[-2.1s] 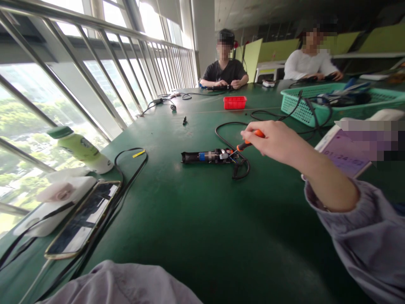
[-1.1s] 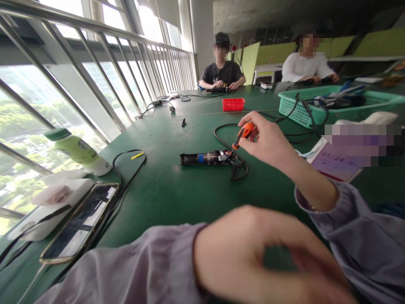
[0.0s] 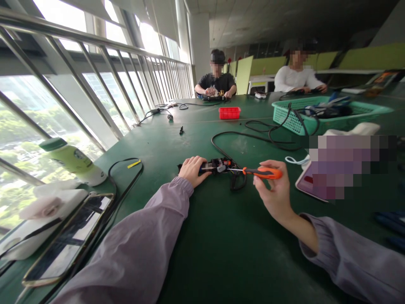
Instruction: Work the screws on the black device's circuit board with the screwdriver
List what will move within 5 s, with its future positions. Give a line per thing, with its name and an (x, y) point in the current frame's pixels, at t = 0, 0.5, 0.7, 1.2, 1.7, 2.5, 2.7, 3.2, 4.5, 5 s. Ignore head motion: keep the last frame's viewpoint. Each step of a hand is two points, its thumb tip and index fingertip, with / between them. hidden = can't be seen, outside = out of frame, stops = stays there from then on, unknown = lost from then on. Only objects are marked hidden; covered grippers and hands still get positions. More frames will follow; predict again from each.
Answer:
orange and black screwdriver: (256, 172) (256, 180) (255, 173) (256, 180) (254, 172) (253, 183) (254, 176) (251, 186) (251, 189) (251, 190)
right hand: (255, 177)/(262, 168) (253, 179)/(256, 172) (253, 181)/(263, 167) (253, 179)/(257, 171) (252, 180)/(263, 164) (252, 181)/(258, 171) (251, 181)/(257, 172) (250, 186)/(253, 186) (247, 190)/(251, 177) (247, 194)/(247, 180)

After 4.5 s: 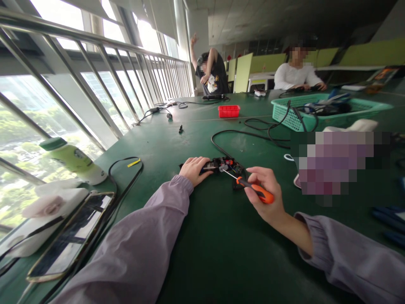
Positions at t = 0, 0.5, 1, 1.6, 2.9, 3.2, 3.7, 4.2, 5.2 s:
orange and black screwdriver: (248, 186) (248, 187) (248, 185) (248, 186) (246, 183) (247, 180) (248, 188) (245, 188) (229, 200)
black corded device with exposed circuit board: (208, 165) (208, 166) (209, 166) (209, 166) (209, 165) (209, 165) (208, 165) (207, 165) (137, 161)
left hand: (212, 171)/(210, 163) (212, 172)/(210, 163) (212, 172)/(210, 163) (212, 172)/(209, 164) (211, 171)/(211, 159) (212, 171)/(210, 162) (212, 172)/(210, 163) (212, 171)/(209, 163) (141, 165)/(135, 159)
right hand: (244, 187)/(248, 174) (245, 190)/(245, 177) (246, 187)/(249, 177) (242, 188)/(245, 177) (244, 189)/(250, 172) (245, 188)/(250, 174) (242, 190)/(249, 173) (240, 192)/(239, 187) (230, 211)/(222, 205)

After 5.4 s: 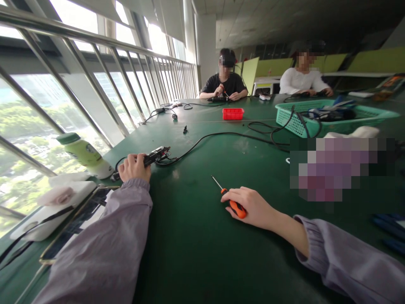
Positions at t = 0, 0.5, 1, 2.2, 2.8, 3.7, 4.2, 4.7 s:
orange and black screwdriver: (230, 199) (247, 182) (252, 175) (254, 175) (242, 181) (241, 182) (241, 182) (247, 180)
black corded device with exposed circuit board: (146, 160) (169, 158) (217, 163) (220, 163) (220, 163) (210, 164) stops
left hand: (149, 163)/(146, 157) (172, 162)/(169, 153) (213, 160)/(214, 156) (176, 162)/(177, 163) (212, 179)/(213, 180) (218, 165)/(221, 165) (218, 167)/(222, 166) (215, 180)/(220, 180)
right hand: (231, 209)/(223, 204) (244, 192)/(239, 183) (249, 186)/(245, 174) (250, 185)/(247, 174) (239, 194)/(234, 180) (239, 196)/(233, 180) (239, 197)/(233, 180) (243, 190)/(239, 175)

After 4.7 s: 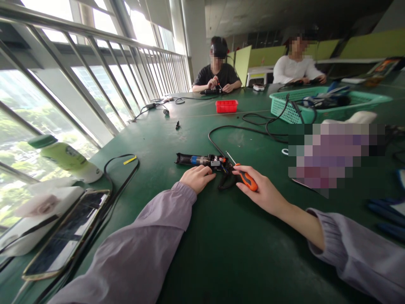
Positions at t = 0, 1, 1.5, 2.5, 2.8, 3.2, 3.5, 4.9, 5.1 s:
orange and black screwdriver: (242, 175) (248, 172) (252, 171) (248, 183) (246, 183) (246, 183) (246, 183) (237, 148) (238, 145)
left hand: (210, 177)/(215, 176) (219, 165)/(221, 163) (219, 166)/(221, 162) (214, 172)/(206, 159) (214, 172)/(206, 159) (215, 173)/(206, 160) (215, 173)/(206, 160) (218, 173)/(210, 161) (218, 173)/(210, 161)
right hand: (239, 186)/(234, 171) (246, 177)/(243, 166) (252, 181)/(253, 172) (249, 186)/(246, 184) (247, 190)/(245, 185) (249, 189)/(246, 185) (248, 188)/(245, 185) (237, 136)/(245, 148) (239, 142)/(237, 134)

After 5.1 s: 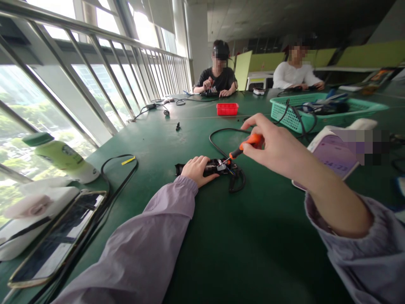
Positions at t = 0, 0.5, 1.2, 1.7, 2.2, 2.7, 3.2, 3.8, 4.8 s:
left hand: (219, 175)/(210, 164) (219, 176)/(210, 163) (218, 175)/(211, 161) (218, 172)/(219, 167) (218, 172)/(219, 167) (219, 172)/(219, 165) (219, 172)/(219, 162) (219, 170)/(213, 151) (219, 173)/(215, 151)
right hand: (243, 145)/(241, 137) (244, 149)/(240, 135) (241, 149)/(242, 145) (241, 144)/(238, 133) (240, 150)/(238, 131) (240, 145)/(242, 144) (242, 145)/(244, 139) (239, 138)/(242, 137) (246, 145)/(245, 133)

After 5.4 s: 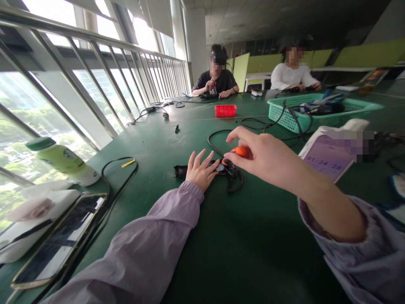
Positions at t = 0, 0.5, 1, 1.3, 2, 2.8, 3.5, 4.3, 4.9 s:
right hand: (231, 157)/(230, 147) (232, 146)/(232, 145) (229, 154)/(230, 148) (231, 154)/(229, 142) (234, 151)/(231, 138) (234, 151)/(231, 137) (232, 150)/(232, 139) (230, 153)/(233, 129) (230, 146)/(236, 132)

